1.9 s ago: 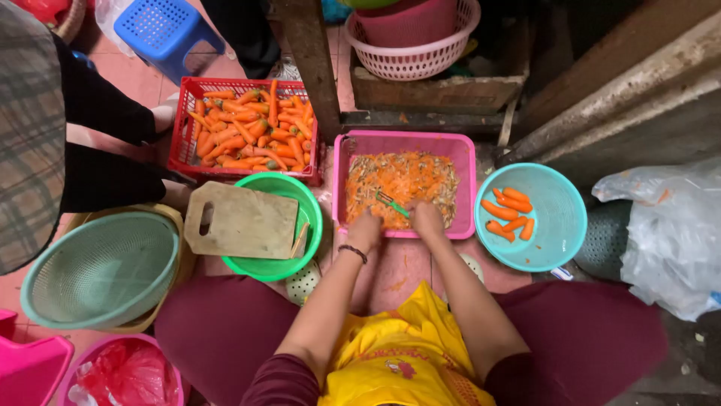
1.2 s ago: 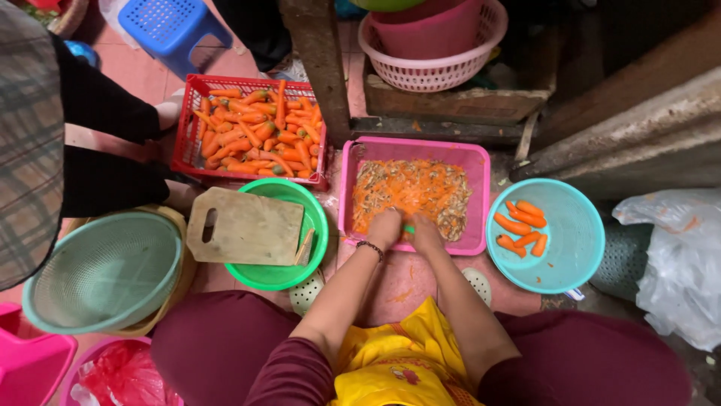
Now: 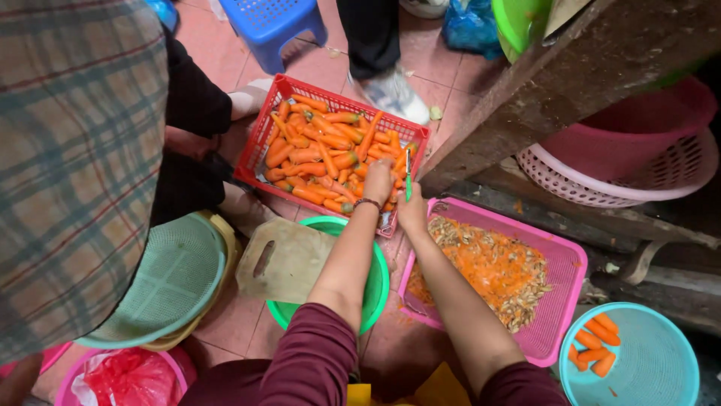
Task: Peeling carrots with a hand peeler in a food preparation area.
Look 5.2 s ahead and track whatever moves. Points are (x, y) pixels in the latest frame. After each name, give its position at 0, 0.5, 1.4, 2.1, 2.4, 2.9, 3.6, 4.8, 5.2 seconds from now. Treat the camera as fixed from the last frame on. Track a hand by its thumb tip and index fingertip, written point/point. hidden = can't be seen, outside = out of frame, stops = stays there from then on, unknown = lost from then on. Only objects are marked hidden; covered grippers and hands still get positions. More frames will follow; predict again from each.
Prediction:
green-handled peeler: (408, 178) (406, 193) (559, 297) (505, 281) (516, 292) (523, 279) (516, 287) (532, 288) (526, 301)
carrot: hidden hidden (509, 308) (483, 276) (475, 265) (483, 278) (477, 272) (483, 282) (485, 285)
left hand: (394, 175)/(394, 165) (376, 194)/(372, 193) (519, 315)/(519, 310) (479, 269)/(484, 274) (464, 257)/(474, 256) (472, 275)/(482, 277) (478, 285)/(472, 270) (469, 277)/(478, 282) (470, 272)/(481, 297)
right hand: (400, 190)/(404, 187) (402, 199)/(404, 194) (533, 295)/(533, 305) (506, 293)/(503, 290) (515, 312)/(517, 300) (522, 300)/(521, 298) (517, 302)/(515, 299) (531, 307)/(529, 300) (527, 311)/(524, 308)

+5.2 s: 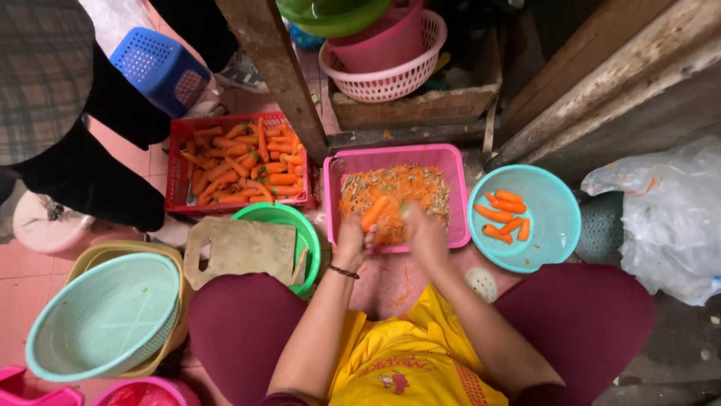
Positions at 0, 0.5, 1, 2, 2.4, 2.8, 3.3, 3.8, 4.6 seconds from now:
green-handled peeler: (403, 209) (410, 192) (408, 200) (379, 212) (392, 207) (403, 192) (393, 202) (379, 211) (394, 198)
carrot: (373, 213) (389, 219) (377, 212) (369, 218) (373, 217) (378, 209) (375, 215) (367, 217) (374, 213)
left hand: (358, 209)/(373, 223) (381, 215)/(388, 223) (369, 217)/(374, 214) (361, 212)/(370, 209) (360, 210)/(371, 208) (366, 210)/(375, 211) (364, 214)/(370, 215) (359, 206)/(368, 213) (362, 213)/(370, 218)
right hand: (406, 215)/(408, 216) (400, 201)/(400, 210) (409, 209)/(415, 210) (391, 229)/(390, 226) (398, 221)/(399, 223) (410, 206)/(412, 205) (397, 213)/(402, 205) (387, 224)/(391, 223) (398, 213)/(401, 210)

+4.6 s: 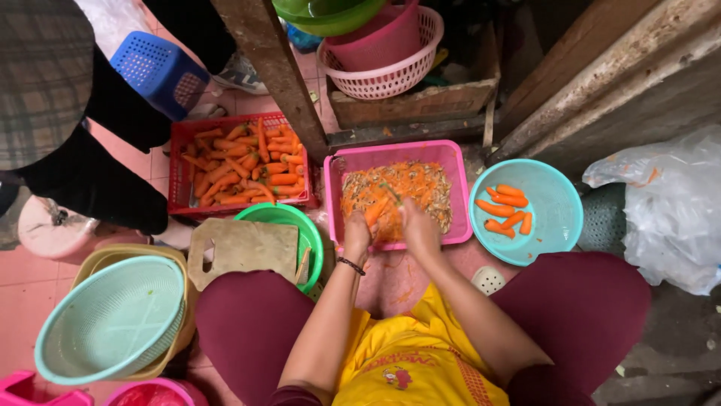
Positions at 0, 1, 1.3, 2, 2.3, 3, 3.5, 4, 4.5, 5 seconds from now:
green-handled peeler: (394, 195) (410, 190) (381, 206) (397, 195) (398, 200) (410, 193) (387, 203) (401, 191) (405, 189) (388, 201)
carrot: (375, 211) (395, 213) (374, 213) (382, 206) (380, 205) (386, 207) (375, 205) (382, 202) (388, 203) (376, 209)
left hand: (363, 211)/(371, 216) (395, 219)/(393, 218) (376, 211)/(376, 219) (372, 212)/(381, 220) (371, 211)/(386, 215) (378, 208)/(390, 217) (378, 206)/(371, 187) (381, 212)/(377, 199) (383, 208)/(390, 209) (376, 202)/(384, 207)
right hand: (399, 210)/(402, 207) (398, 198)/(400, 199) (388, 221)/(391, 221) (402, 207)/(406, 203) (401, 210)/(404, 207) (397, 198)/(405, 192) (393, 212)/(397, 215) (408, 203)/(409, 193) (410, 200)/(413, 194) (396, 215)/(396, 207)

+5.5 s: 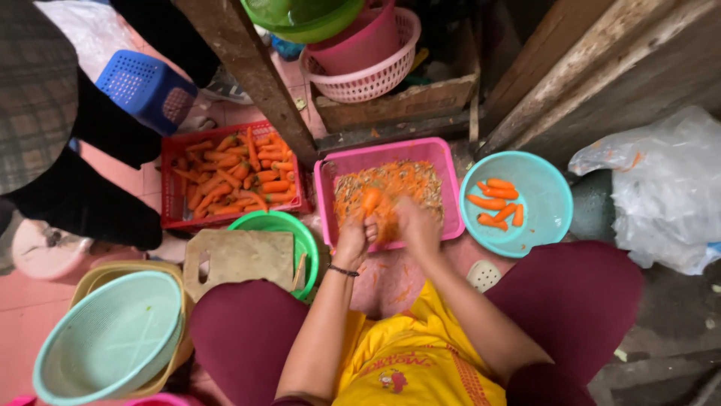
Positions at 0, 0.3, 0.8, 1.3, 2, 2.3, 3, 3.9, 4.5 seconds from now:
green-handled peeler: (391, 200) (391, 197) (412, 189) (375, 208) (388, 196) (394, 199) (390, 204) (390, 196) (400, 190)
carrot: (370, 203) (371, 203) (381, 205) (370, 201) (375, 208) (378, 210) (370, 211) (379, 209) (384, 209)
left hand: (363, 207)/(368, 214) (370, 206)/(374, 209) (377, 212)/(381, 218) (367, 208)/(372, 206) (371, 218)/(377, 214) (374, 218)/(381, 214) (365, 219)/(366, 220) (373, 219)/(377, 209) (375, 218)/(380, 209)
right hand: (399, 210)/(404, 211) (398, 206)/(407, 210) (398, 189)/(407, 185) (382, 219)/(388, 212) (395, 208)/(399, 203) (399, 208)/(401, 203) (398, 216)/(400, 216) (396, 208)/(401, 209) (405, 200)/(410, 202)

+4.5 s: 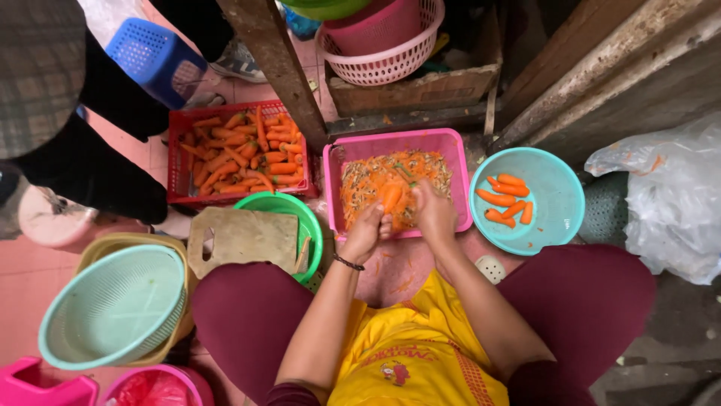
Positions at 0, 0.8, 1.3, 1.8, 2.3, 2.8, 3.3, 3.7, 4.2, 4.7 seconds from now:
green-handled peeler: (409, 179) (408, 188) (388, 187) (377, 194) (408, 186) (405, 185) (400, 196) (341, 212) (357, 192) (404, 192)
carrot: (391, 198) (391, 208) (377, 199) (371, 200) (385, 196) (387, 203) (370, 204) (359, 204) (346, 205) (380, 203)
left hand: (382, 207)/(387, 198) (391, 213)/(399, 212) (377, 206)/(374, 189) (371, 202)/(373, 188) (377, 201)/(380, 206) (372, 204)/(384, 192) (354, 201)/(357, 202) (325, 199)/(334, 198) (337, 212)/(338, 208) (372, 208)/(380, 201)
right hand: (413, 190)/(418, 192) (394, 187)/(403, 195) (397, 197)/(398, 195) (391, 207)/(390, 199) (412, 190)/(415, 191) (409, 194)/(413, 193) (400, 204)/(406, 202) (347, 223)/(345, 217) (344, 211)/(351, 201) (409, 198)/(415, 205)

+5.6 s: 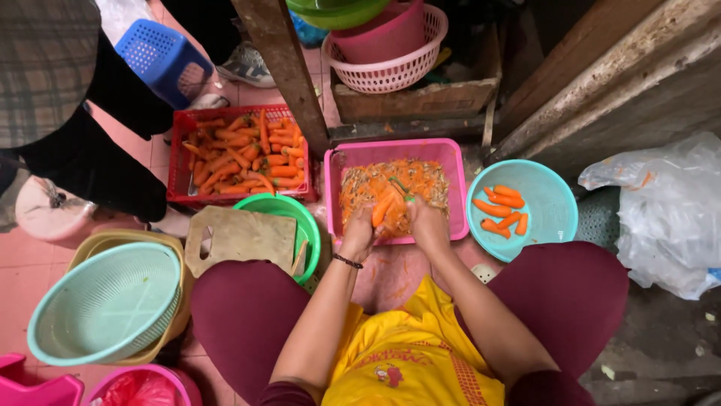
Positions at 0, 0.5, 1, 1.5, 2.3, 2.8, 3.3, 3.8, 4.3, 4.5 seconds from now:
green-handled peeler: (403, 192) (400, 203) (409, 193) (398, 195) (411, 185) (387, 202) (405, 183) (404, 194) (410, 193) (399, 197)
left hand: (372, 205)/(380, 207) (370, 202)/(379, 207) (379, 205)/(384, 203) (370, 198)/(375, 207) (391, 218)/(393, 202) (379, 201)/(388, 203) (388, 212)/(394, 198) (373, 206)/(382, 194) (387, 213)/(392, 205) (374, 210)/(378, 208)
right hand: (408, 204)/(414, 205) (403, 215)/(405, 219) (392, 204)/(395, 201) (404, 204)/(409, 208) (404, 192)/(406, 202) (395, 211)/(395, 208) (411, 192)/(409, 194) (408, 203)/(409, 200) (400, 193)/(405, 192) (400, 210)/(405, 209)

